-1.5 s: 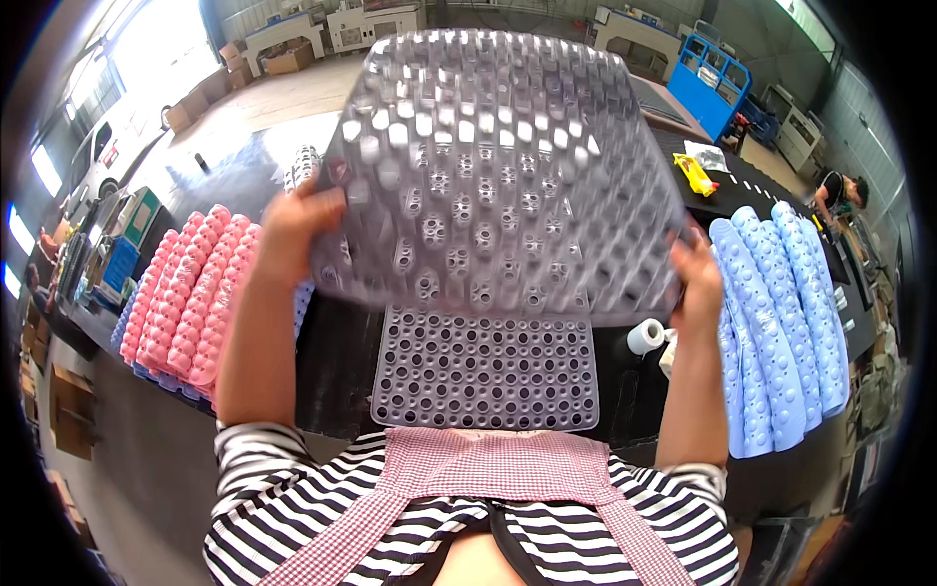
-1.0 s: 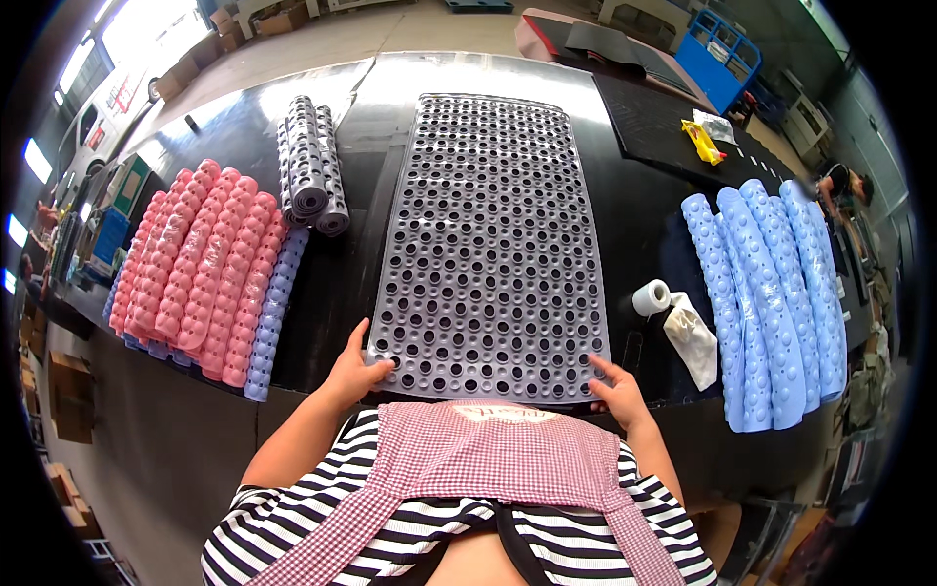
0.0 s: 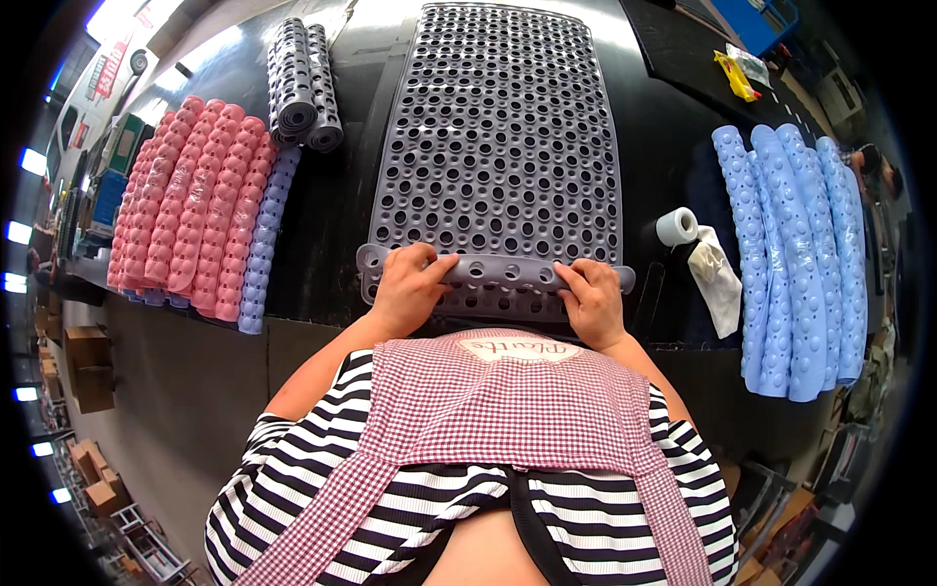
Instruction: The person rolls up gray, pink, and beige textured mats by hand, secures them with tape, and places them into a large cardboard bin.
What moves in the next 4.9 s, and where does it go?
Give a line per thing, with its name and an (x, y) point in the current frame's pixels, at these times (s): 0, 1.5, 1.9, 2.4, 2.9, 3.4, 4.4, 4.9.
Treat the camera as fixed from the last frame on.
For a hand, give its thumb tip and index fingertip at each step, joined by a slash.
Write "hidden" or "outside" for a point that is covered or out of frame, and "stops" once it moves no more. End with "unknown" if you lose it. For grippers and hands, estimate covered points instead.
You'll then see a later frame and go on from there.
gray perforated bath mat: (498, 168) (496, 146) (493, 133) (493, 130) (497, 112) (501, 97) stops
left hand: (443, 290)/(454, 260) (458, 278)/(445, 262) (455, 241)/(451, 232) (456, 242)/(452, 231) (486, 180)/(457, 146) (489, 140)/(475, 110) (509, 161)/(494, 128) (497, 113)/(481, 88)
right hand: (564, 296)/(559, 270) (570, 288)/(574, 266) (579, 252)/(587, 245) (576, 263)/(584, 232) (551, 185)/(565, 151) (552, 193)/(568, 159) (554, 179)/(574, 140) (535, 168)/(547, 132)

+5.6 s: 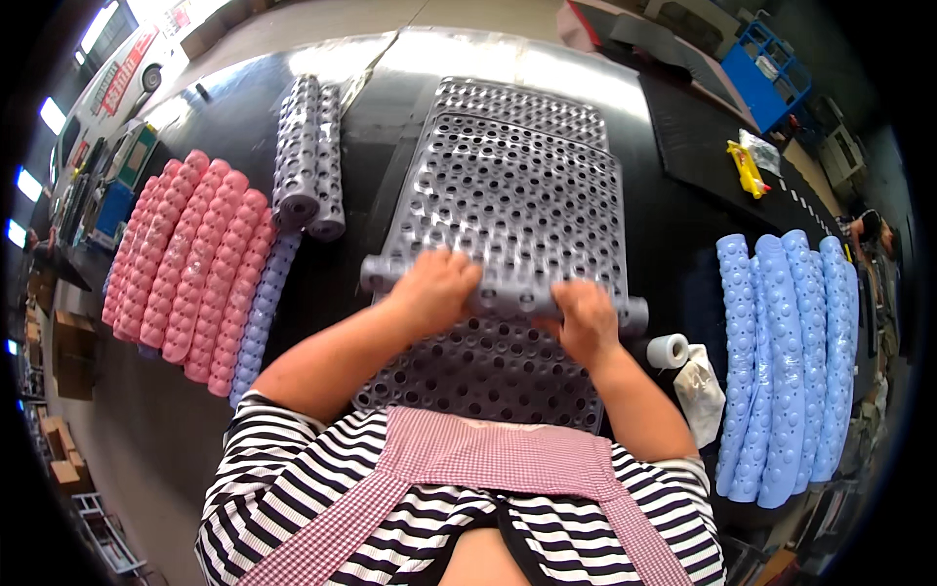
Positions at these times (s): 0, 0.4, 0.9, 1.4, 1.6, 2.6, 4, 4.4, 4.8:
gray perforated bath mat: (509, 242) (500, 289) (506, 264) (518, 230) (516, 223) (503, 313) (497, 344) (489, 361) (492, 363)
roll of clear tape: (668, 350) (668, 350) (668, 350) (668, 350) (668, 350) (668, 350) (592, 351) (515, 353) (519, 364)
left hand: (468, 313)/(472, 275) (480, 364)/(478, 330) (500, 340)/(511, 321) (533, 248)/(531, 225) (540, 224)/(531, 207) (481, 367)/(509, 327) (472, 355)/(508, 341) (480, 388)/(485, 337) (505, 377)/(507, 365)
right hand: (541, 323)/(555, 294) (534, 370)/(548, 341) (530, 322)/(542, 295) (535, 279)/(546, 259) (526, 278)/(544, 235) (520, 346)/(535, 282) (591, 334)/(584, 327) (517, 340)/(511, 345) (513, 348)/(510, 349)

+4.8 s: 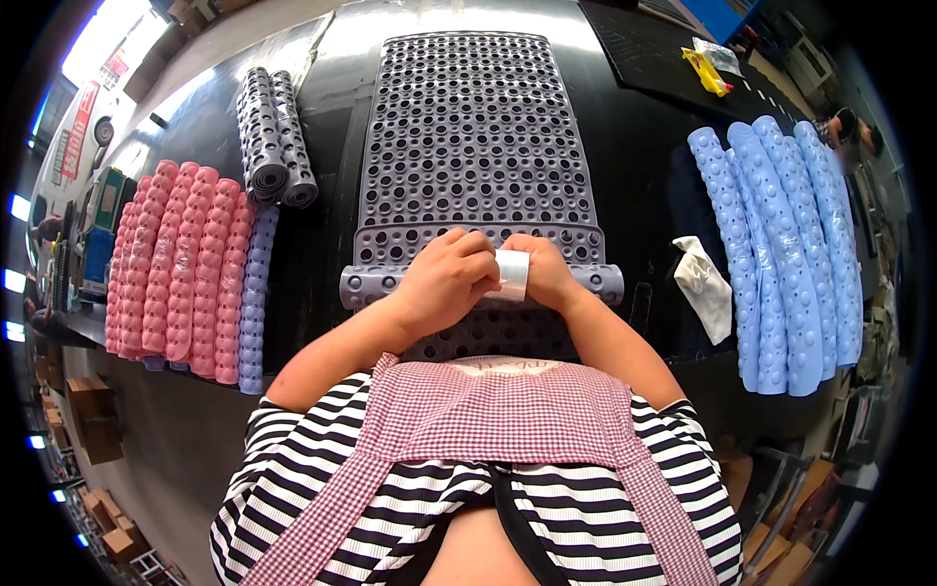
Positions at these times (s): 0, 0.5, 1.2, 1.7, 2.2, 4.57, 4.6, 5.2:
gray perforated bath mat: (480, 278) (482, 299) (468, 223) (470, 167) (476, 152) (231, 142) (229, 139) (224, 154)
gray perforated bath mat: (476, 161) (476, 161) (476, 161) (476, 161) (476, 161) (476, 161) (476, 161) (472, 181)
roll of clear tape: (507, 274) (495, 346) (485, 204) (485, 158) (487, 159) (661, 253) stops
left hand: (495, 286)/(493, 273) (475, 282)/(475, 269) (459, 262)/(456, 199) (456, 170)/(469, 154) (459, 176)/(464, 137) (248, 159)/(255, 146) (248, 159)/(255, 145) (386, 317)/(368, 288)
right hand: (498, 263)/(497, 265) (483, 336)/(518, 246) (489, 197)/(479, 188) (487, 158)/(480, 149) (487, 162)/(480, 149) (671, 259)/(666, 252) (671, 259)/(667, 252) (583, 319)/(611, 293)

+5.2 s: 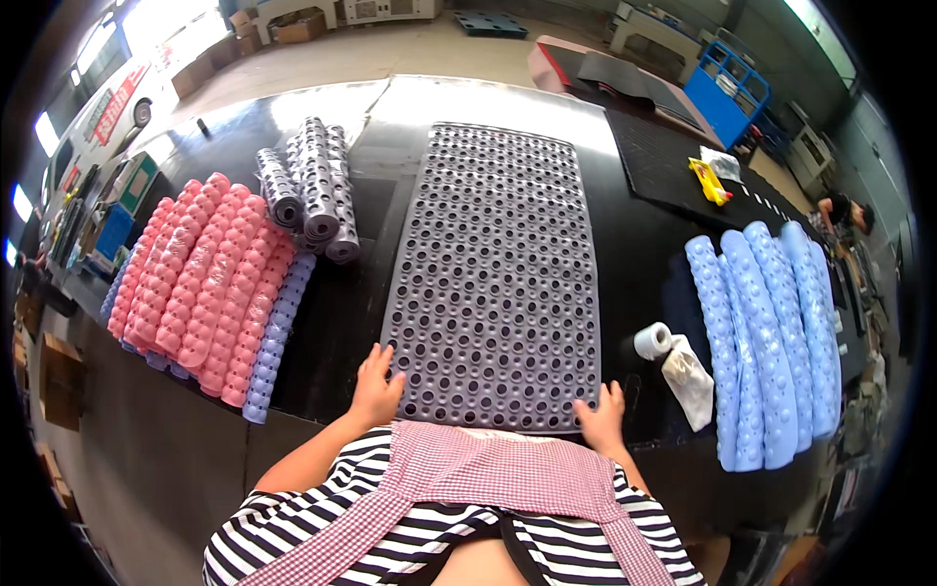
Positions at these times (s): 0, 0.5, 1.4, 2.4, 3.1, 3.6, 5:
gray perforated bath mat: (498, 271) (498, 277) (511, 291) (496, 281) (485, 273) (491, 281) (491, 298)
left hand: (401, 378)/(388, 349) (404, 368)/(404, 339) (392, 220)/(403, 224) (388, 413)/(396, 406) (469, 395)/(475, 360) (453, 423)/(466, 408) (434, 418)/(440, 411)
right hand: (578, 406)/(606, 385) (569, 403)/(600, 377) (630, 256)/(628, 254) (591, 435)/(586, 431) (555, 405)/(558, 368) (551, 428)/(545, 411) (545, 426)/(550, 418)

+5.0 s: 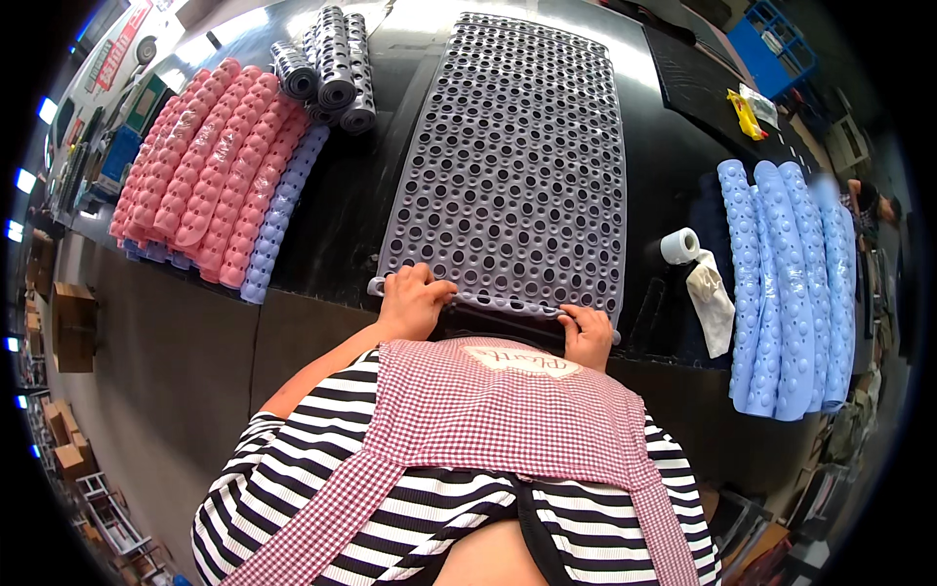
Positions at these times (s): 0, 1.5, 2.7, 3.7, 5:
gray perforated bath mat: (512, 173) (528, 160) (519, 141) (529, 127) (526, 120)
left hand: (443, 299)/(450, 291) (462, 286)/(450, 276) (495, 201)/(481, 163) (496, 208)/(501, 170) (530, 152)/(515, 122)
right hand: (561, 318)/(566, 310) (587, 312)/(595, 304) (581, 226)/(595, 194) (555, 218)/(567, 188) (576, 194)/(588, 174)

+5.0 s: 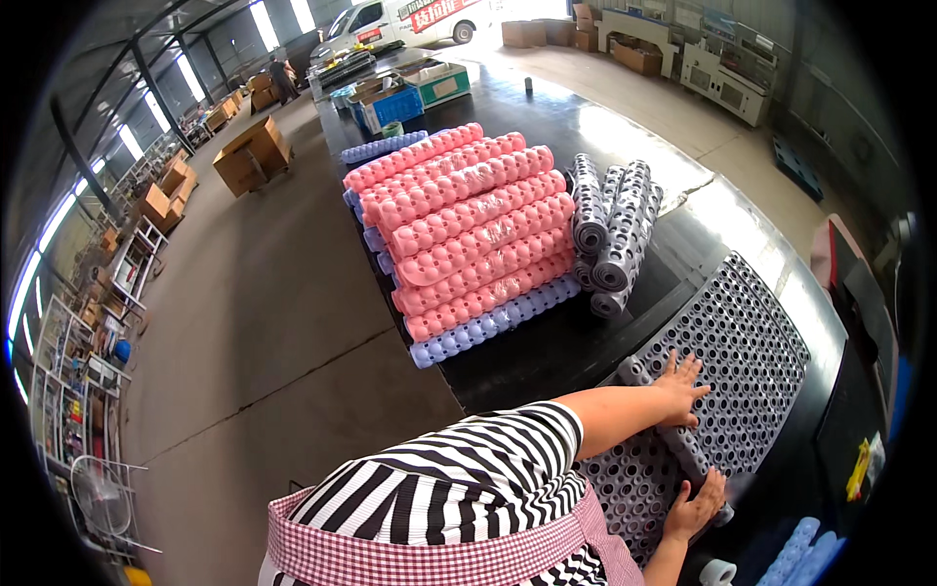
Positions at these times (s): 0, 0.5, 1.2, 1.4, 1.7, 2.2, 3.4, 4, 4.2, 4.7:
gray perforated bath mat: (710, 396) (714, 384) (726, 371) (724, 368) (721, 374) (666, 439) (706, 404) (649, 449) (648, 450) (663, 438)
left hand: (693, 426)/(702, 389) (680, 445)/(702, 404) (702, 419)/(716, 393) (703, 414)/(719, 382) (696, 396)/(712, 377) (622, 474)/(642, 463) (669, 425)/(707, 401) (634, 470)/(664, 456) (625, 488)/(659, 466) (685, 449)/(693, 410)
right hand: (693, 481)/(714, 470) (721, 450)/(737, 440) (726, 425)/(743, 412) (734, 413)/(752, 401) (718, 424)/(739, 406) (638, 514)/(663, 502) (688, 440)/(722, 422) (639, 501)/(672, 478) (631, 508)/(665, 479) (695, 445)/(709, 435)

